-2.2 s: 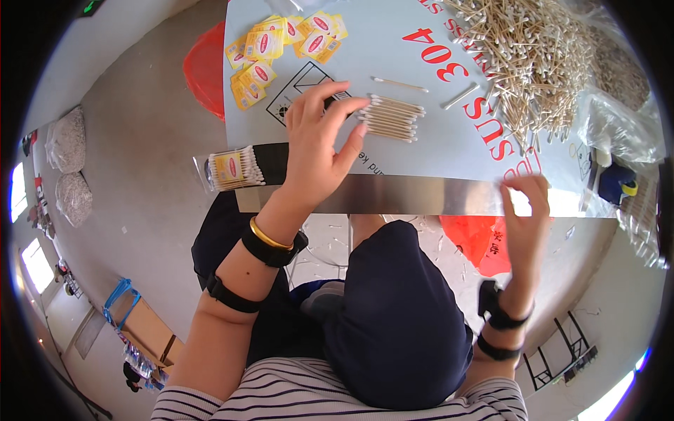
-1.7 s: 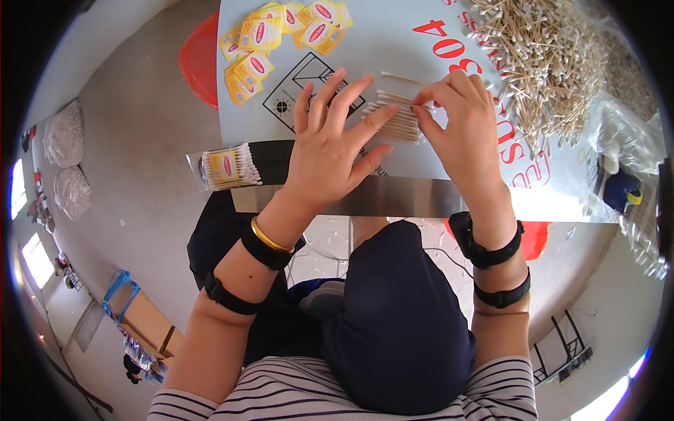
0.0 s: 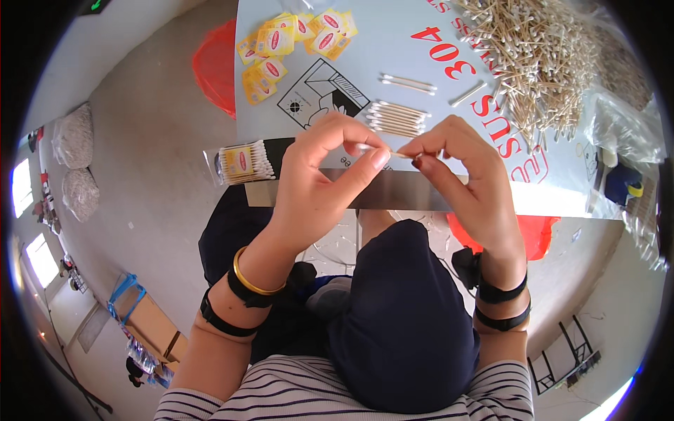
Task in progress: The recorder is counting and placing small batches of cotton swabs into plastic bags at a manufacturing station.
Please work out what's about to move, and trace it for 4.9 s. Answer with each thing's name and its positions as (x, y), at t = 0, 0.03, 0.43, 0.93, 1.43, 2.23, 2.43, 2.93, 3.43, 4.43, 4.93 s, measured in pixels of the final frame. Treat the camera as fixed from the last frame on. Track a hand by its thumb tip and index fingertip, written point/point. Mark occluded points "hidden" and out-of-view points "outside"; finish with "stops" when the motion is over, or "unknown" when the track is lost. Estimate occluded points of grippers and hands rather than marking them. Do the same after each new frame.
single cotton swab: (392, 154) (395, 159) (422, 237) hidden hidden hidden hidden hidden hidden hidden hidden
single cotton swab: (469, 94) (469, 94) (469, 94) (469, 94) (468, 94) (399, 120) (402, 120) (410, 67) (412, 106) (418, 69) (404, 92)
single cotton swab: (409, 81) (409, 81) (409, 81) (409, 81) (409, 81) (409, 81) (409, 81) (409, 81) (409, 81) (409, 81) (403, 97)
single cotton swab: (408, 87) (408, 87) (408, 87) (408, 87) (408, 87) (408, 87) (408, 87) (408, 87) (408, 87) (408, 87) (402, 101)
left hand: (385, 159)/(381, 152) (387, 164)/(383, 159) (408, 245)/(405, 236) (383, 203)/(381, 185) (361, 170)/(357, 152) (385, 125)/(380, 118) (385, 120)/(378, 117) (359, 111)/(357, 97) (400, 110)/(391, 108) (372, 97)/(364, 77) (363, 147)/(362, 114)
right hand: (424, 158)/(413, 149) (425, 166)/(413, 157) (441, 231)/(426, 226) (536, 245)/(541, 239) (475, 93)/(473, 86) (422, 122)/(423, 112) (427, 126)/(425, 116) (426, 71)/(427, 66) (428, 112)/(427, 100) (439, 77)/(439, 70) (422, 102)/(411, 91)

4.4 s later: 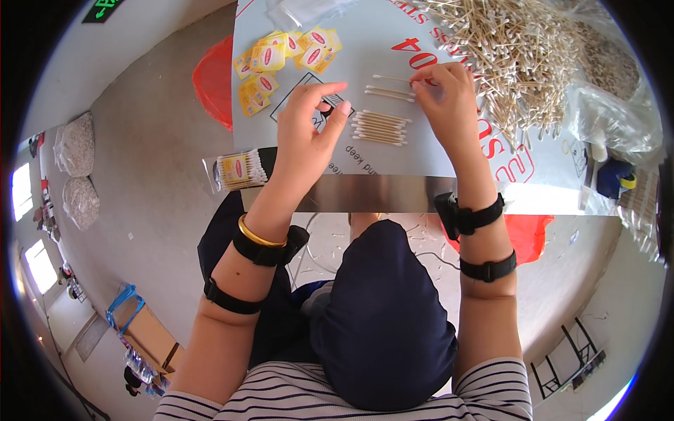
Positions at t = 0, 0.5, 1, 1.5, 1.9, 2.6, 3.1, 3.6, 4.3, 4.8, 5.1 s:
single cotton swab: (396, 79) (381, 101) hidden hidden hidden hidden hidden hidden hidden hidden hidden
single cotton swab: (390, 89) (382, 105) hidden hidden hidden hidden hidden hidden hidden hidden hidden
single cotton swab: (389, 96) (381, 109) hidden hidden hidden hidden hidden hidden hidden hidden hidden
left hand: (352, 107)/(345, 89) (348, 154)/(345, 124) (372, 159)/(342, 107) (386, 156)/(347, 92) unknown
right hand: (417, 85)/(417, 78) (402, 109)/(391, 100) (414, 126)/(414, 98) (374, 157)/(421, 103) unknown

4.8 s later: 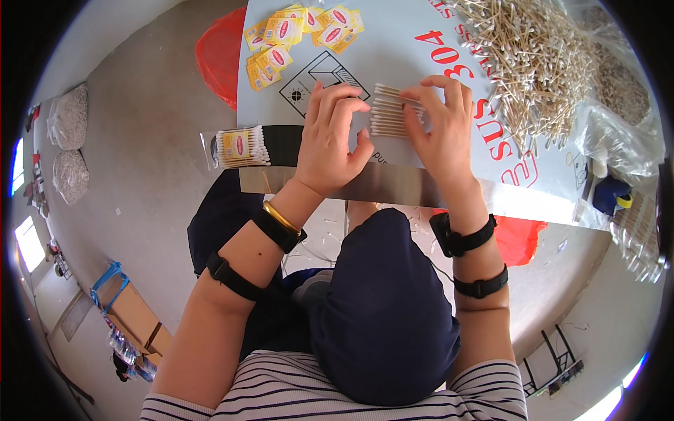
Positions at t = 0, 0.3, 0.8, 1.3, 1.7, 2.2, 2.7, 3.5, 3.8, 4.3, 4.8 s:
batch of cotton swabs: (397, 112) (397, 111) (396, 117) (392, 116) (390, 115) (331, 130) (309, 133) (278, 138) (254, 137) hidden hidden
clear swab bag with yellow label: (237, 146) (237, 146) (237, 146) (237, 146) (237, 146) (251, 138) (258, 135) (253, 135) (254, 133) (252, 132) (267, 128)
left hand: (359, 132)/(364, 109) (359, 133)/(364, 107) (396, 144)/(390, 90) (392, 143)/(364, 81) (396, 144)/(365, 81) (226, 120)/(225, 119) (232, 112)/(245, 126) (221, 119)/(240, 133) (220, 118)/(239, 130) (232, 137)/(240, 129) (246, 127)/(253, 121)
right hand: (411, 109)/(406, 96) (412, 106)/(407, 81) (399, 148)/(416, 100) (377, 144)/(408, 90) (373, 136)/(406, 88) (316, 156)/(338, 99) unknown

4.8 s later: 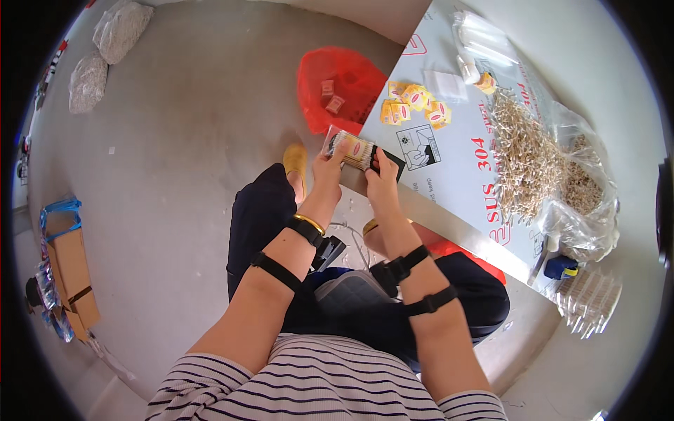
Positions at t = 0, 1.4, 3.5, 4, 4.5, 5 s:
clear swab bag with yellow label: (354, 149) (311, 121) (428, 197) (417, 201) stops
left hand: (346, 140)/(344, 139) (320, 128)/(322, 126) (429, 201)/(433, 193) (418, 196)/(415, 197) (419, 198)/(413, 196) (420, 208)/(426, 196)
right hand: (367, 171)/(377, 148) (332, 151)/(326, 137) (448, 209)/(451, 202) (429, 206)/(430, 206) stops

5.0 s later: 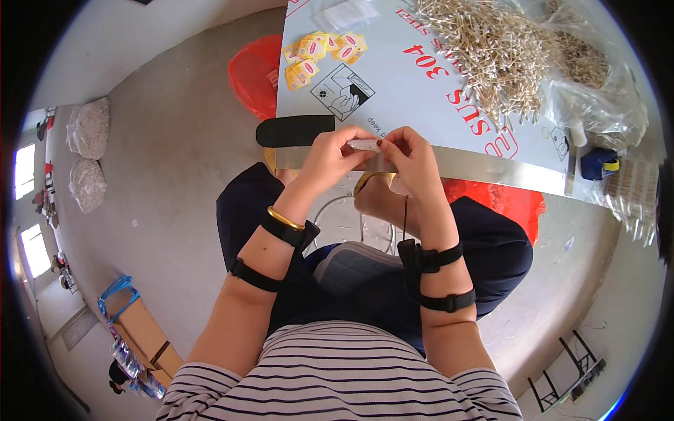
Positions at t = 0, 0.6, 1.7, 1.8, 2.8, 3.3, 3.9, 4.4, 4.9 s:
clear swab bag with yellow label: (364, 145) (368, 147) (367, 143) (367, 142) (371, 149) (370, 154) (356, 206) (363, 215) (358, 218)
left hand: (371, 154)/(374, 139) (370, 157)/(373, 136) (366, 154)/(368, 132) (366, 154)/(369, 133) (365, 143)/(369, 146) (368, 158)/(364, 140) (342, 203)/(344, 199) (351, 213)/(352, 207) (343, 219)/(342, 217)
right hand: (380, 143)/(384, 144) (380, 147)/(382, 142) (366, 144)/(371, 134) (365, 144)/(370, 133) (387, 150)/(388, 144) (386, 150)/(385, 144) (370, 206)/(374, 196) (373, 213)/(382, 207) (372, 211)/(384, 206)

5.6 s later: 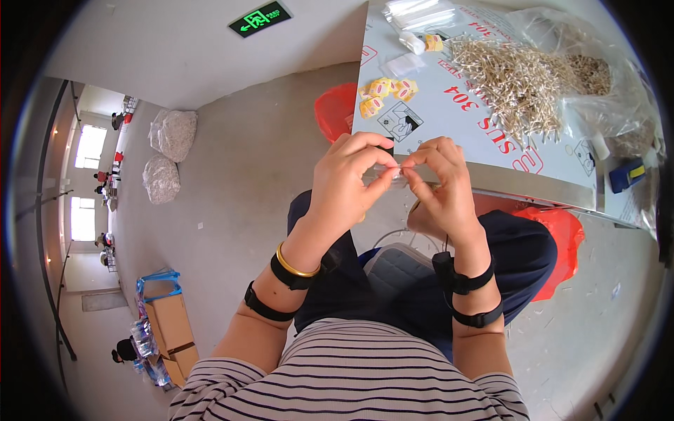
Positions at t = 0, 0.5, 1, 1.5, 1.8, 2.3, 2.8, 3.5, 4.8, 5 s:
clear swab bag with yellow label: (398, 173) (400, 172) (412, 175) (421, 171) (413, 170) (409, 172) (400, 164) (378, 168) (407, 194) (405, 200)
left hand: (392, 168)/(386, 166) (385, 168)/(383, 165) (397, 168)/(386, 161) (398, 159)/(400, 158) (395, 161)/(397, 156) (393, 163)/(392, 158) (388, 153)/(387, 151) (370, 156)/(365, 153) (400, 202)/(406, 177) (398, 209)/(409, 183)
right hand: (406, 172)/(409, 164) (415, 171)/(420, 166) (428, 164)/(437, 164) (442, 154)/(444, 158) (436, 153)/(437, 158) (435, 156)/(431, 162) (415, 166)/(422, 160) (402, 181)/(407, 172) (391, 191)/(393, 173) (391, 192)/(394, 175)

